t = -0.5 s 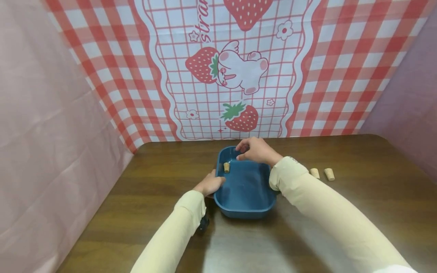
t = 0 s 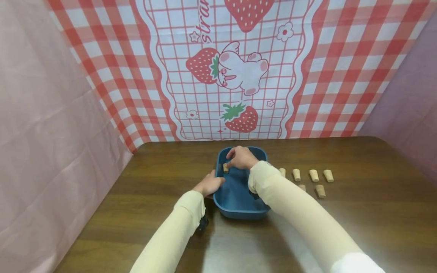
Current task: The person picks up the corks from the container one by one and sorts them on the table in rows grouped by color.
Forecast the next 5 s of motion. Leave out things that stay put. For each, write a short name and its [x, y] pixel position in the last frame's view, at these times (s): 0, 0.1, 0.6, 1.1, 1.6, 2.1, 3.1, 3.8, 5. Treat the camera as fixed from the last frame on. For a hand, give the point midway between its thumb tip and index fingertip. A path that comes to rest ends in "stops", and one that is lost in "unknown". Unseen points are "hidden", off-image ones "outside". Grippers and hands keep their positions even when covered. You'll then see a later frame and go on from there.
brown cork: [226, 168] [226, 168] [226, 168] [228, 163] [239, 151] [261, 153] [327, 176] [335, 188] [334, 189]
right hand: [231, 161] [230, 163] [229, 166] [231, 163] [242, 151] [264, 155] [328, 175] [336, 188] [337, 191]

